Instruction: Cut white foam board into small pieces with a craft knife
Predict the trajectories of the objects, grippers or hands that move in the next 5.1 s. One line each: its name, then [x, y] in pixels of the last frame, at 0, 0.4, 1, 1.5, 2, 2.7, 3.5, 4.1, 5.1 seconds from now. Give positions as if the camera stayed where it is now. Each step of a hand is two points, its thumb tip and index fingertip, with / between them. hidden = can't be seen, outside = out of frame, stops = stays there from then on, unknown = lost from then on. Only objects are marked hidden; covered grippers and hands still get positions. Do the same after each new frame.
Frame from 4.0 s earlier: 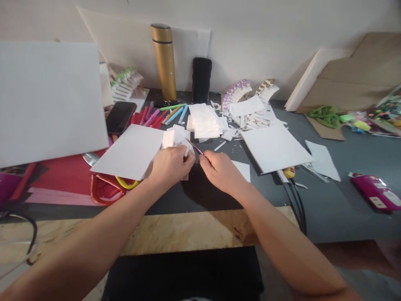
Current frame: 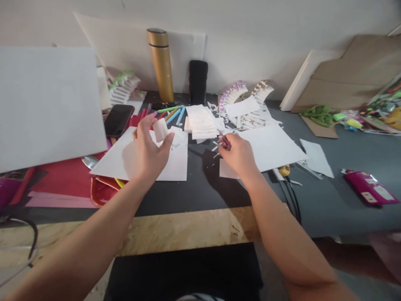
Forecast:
craft knife with dark red handle: [225, 140] [227, 152] [241, 136] [217, 138] [220, 140] [228, 134] [230, 131] [223, 135] [220, 141]
small thick white foam piece: [160, 130] [162, 133] [164, 138] [166, 142] stops
small white foam rectangle: hidden hidden [187, 143] [200, 156] [203, 153] [204, 147] [210, 144] [204, 147] [198, 154]
larger white foam board rectangle: [229, 169] [233, 170] [228, 156] [209, 162] [207, 157] [203, 151] [200, 151] [202, 151] [204, 159]
left hand: [172, 136]/[157, 116] [181, 143]/[170, 121] [199, 154]/[188, 127] [210, 170]/[209, 144] [203, 155]/[201, 139] [203, 158]/[196, 135] [197, 152]/[194, 140] [202, 155]/[201, 144] [194, 154]/[198, 141]
right hand: [221, 145]/[218, 144] [224, 165]/[226, 158] [226, 143]/[232, 144] [209, 139]/[217, 147] [204, 148]/[209, 143] [212, 140]/[216, 137] [215, 139]/[216, 134] [210, 141]/[211, 139] [206, 148]/[205, 146]

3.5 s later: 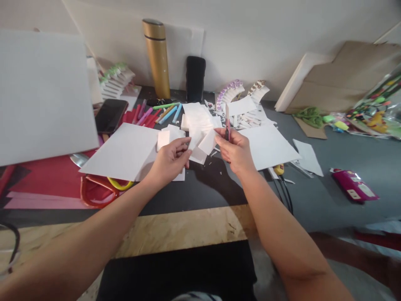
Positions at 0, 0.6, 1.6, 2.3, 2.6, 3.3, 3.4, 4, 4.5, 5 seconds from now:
craft knife with dark red handle: [228, 130] [221, 133] [218, 140] [239, 130] [241, 129] [225, 135] [225, 134] [244, 128] [224, 137] [226, 135]
small white foam rectangle: [208, 142] [201, 145] [195, 153] [209, 128] [221, 129] [212, 140] [210, 136] [222, 125] [209, 139] [207, 142]
larger white foam board rectangle: [198, 150] [199, 149] [202, 158] [203, 145] [204, 149] [201, 166] [195, 163] [203, 151] [196, 151] [197, 145]
left hand: [194, 151]/[192, 138] [200, 153]/[199, 143] [192, 152]/[196, 140] [195, 153]/[197, 142] [193, 150]/[197, 142] [203, 165]/[210, 159] [202, 161]/[210, 158] [197, 153]/[199, 148] [194, 154]/[192, 152] [190, 143]/[196, 142]
right hand: [213, 137]/[214, 133] [208, 140]/[208, 137] [204, 147]/[202, 144] [218, 134]/[220, 133] [226, 130]/[229, 133] [215, 139]/[214, 144] [212, 139]/[214, 142] [224, 127]/[231, 135] [213, 139]/[221, 144] [209, 142]/[219, 144]

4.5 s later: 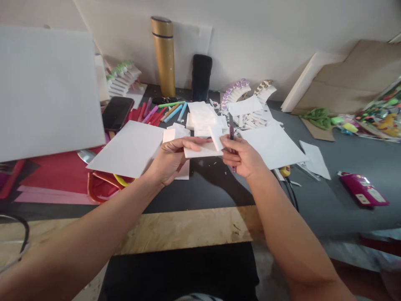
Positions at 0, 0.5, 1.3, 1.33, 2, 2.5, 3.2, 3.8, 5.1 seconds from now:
craft knife with dark red handle: [232, 136] [233, 135] [216, 144] [216, 145] [217, 143] [216, 142] [239, 131] [236, 133] [234, 133]
small white foam rectangle: [216, 138] [214, 141] [203, 147] [203, 147] [204, 150] [204, 145] [196, 147] [199, 145] [199, 148]
larger white foam board rectangle: [203, 150] [204, 144] [200, 148] [200, 148] [202, 150] [202, 146] [206, 147] [209, 144] [211, 146]
left hand: [201, 153]/[198, 151] [196, 142]/[203, 141] [201, 146]/[208, 139] [200, 145]/[208, 140] [205, 149]/[211, 142] [207, 152]/[211, 138] [195, 145]/[200, 145] [201, 148]/[204, 143] [200, 149]/[201, 149]
right hand: [220, 139]/[228, 144] [216, 142]/[226, 144] [204, 149]/[212, 161] [204, 149]/[213, 162] [207, 154]/[212, 148] [207, 151]/[211, 149] [225, 131]/[229, 139] [219, 139]/[219, 139] [218, 137]/[222, 142]

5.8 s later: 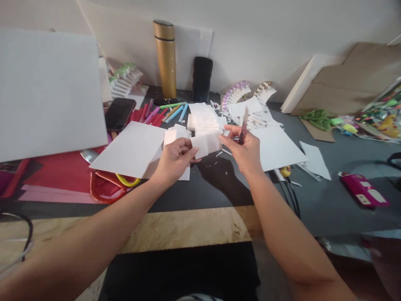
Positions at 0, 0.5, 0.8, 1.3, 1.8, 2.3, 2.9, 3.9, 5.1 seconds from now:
craft knife with dark red handle: [242, 134] [240, 134] [232, 138] [230, 138] [221, 143] [227, 144] stops
small white foam rectangle: [199, 146] [199, 146] [202, 146] [199, 144] [201, 149] [207, 143] [202, 149] [202, 139] [199, 155]
larger white foam board rectangle: [208, 144] [204, 144] [193, 147] [191, 147] [192, 150] [196, 146] [195, 151] [211, 132] [207, 153]
left hand: [205, 148]/[199, 147] [203, 147]/[193, 149] [203, 147]/[189, 142] [199, 144]/[195, 139] [202, 148]/[197, 142] [204, 151]/[197, 150] [202, 155]/[197, 153] [196, 147]/[203, 140] [198, 150]/[200, 144]
right hand: [220, 137]/[223, 134] [220, 139]/[219, 138] [212, 145]/[212, 143] [210, 143]/[215, 151] [204, 151]/[214, 158] [209, 150]/[214, 153] [210, 152]/[208, 149] [206, 146]/[214, 150] [207, 150]/[217, 150]

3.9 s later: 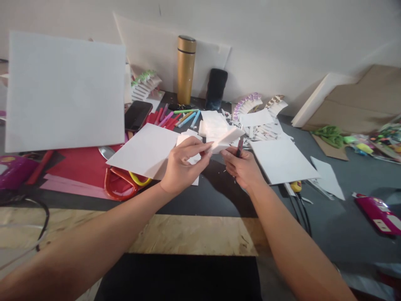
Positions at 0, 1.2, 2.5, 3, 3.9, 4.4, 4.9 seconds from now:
craft knife with dark red handle: [239, 149] [238, 150] [247, 145] [245, 143] [245, 143] [248, 143] [248, 144]
small thick white foam piece: [182, 140] [182, 140] hidden hidden hidden [214, 144] [218, 154]
small white foam rectangle: [218, 145] [212, 161] [188, 159] stops
larger white foam board rectangle: [226, 140] [218, 159] [227, 159] [227, 159] [226, 160] [227, 157] [228, 153]
left hand: [211, 153]/[218, 146] [211, 155]/[212, 150] [191, 139]/[190, 139] [198, 152]/[197, 116] [188, 147]/[196, 130] [219, 156]/[223, 129] [223, 167]/[229, 144]
right hand: [219, 152]/[225, 157] [219, 157]/[228, 157] [232, 152]/[241, 153] [231, 151]/[240, 152] [231, 152]/[238, 153] [232, 149]/[241, 151] [222, 152]/[230, 152]

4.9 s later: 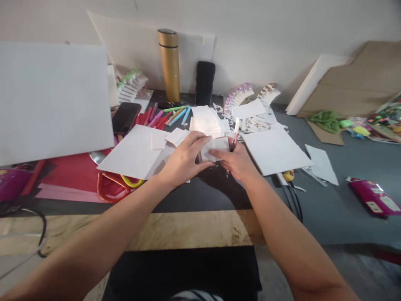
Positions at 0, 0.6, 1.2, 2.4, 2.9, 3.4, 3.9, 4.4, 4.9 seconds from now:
craft knife with dark red handle: [235, 139] [233, 143] [232, 144] [241, 142] [245, 142] [239, 142] [235, 145] [230, 151] [235, 145]
small thick white foam piece: [207, 150] [208, 150] [207, 150] [201, 146] [197, 149] [201, 151] [162, 125] [148, 133] [148, 133]
small white foam rectangle: [174, 159] [174, 159] [174, 159] [174, 159] [174, 159] [174, 159] [174, 159] [184, 159] [193, 159]
larger white foam board rectangle: [216, 149] [215, 148] [213, 148] [211, 144] [210, 147] [215, 154] [216, 157] [218, 163] [214, 168]
left hand: [213, 163]/[216, 140] [209, 145]/[209, 156] [209, 147]/[206, 158] [203, 149]/[202, 153] [197, 148]/[198, 151] [206, 150]/[203, 140] [163, 125]/[162, 113] [183, 154]/[176, 152] [196, 160]/[195, 153]
right hand: [210, 149]/[218, 148] [210, 150]/[217, 147] [208, 152]/[216, 148] [238, 125]/[222, 143] [230, 135]/[225, 145] [215, 150]/[229, 152] [223, 157]/[226, 151] [223, 158]/[232, 159] [219, 149]/[225, 158]

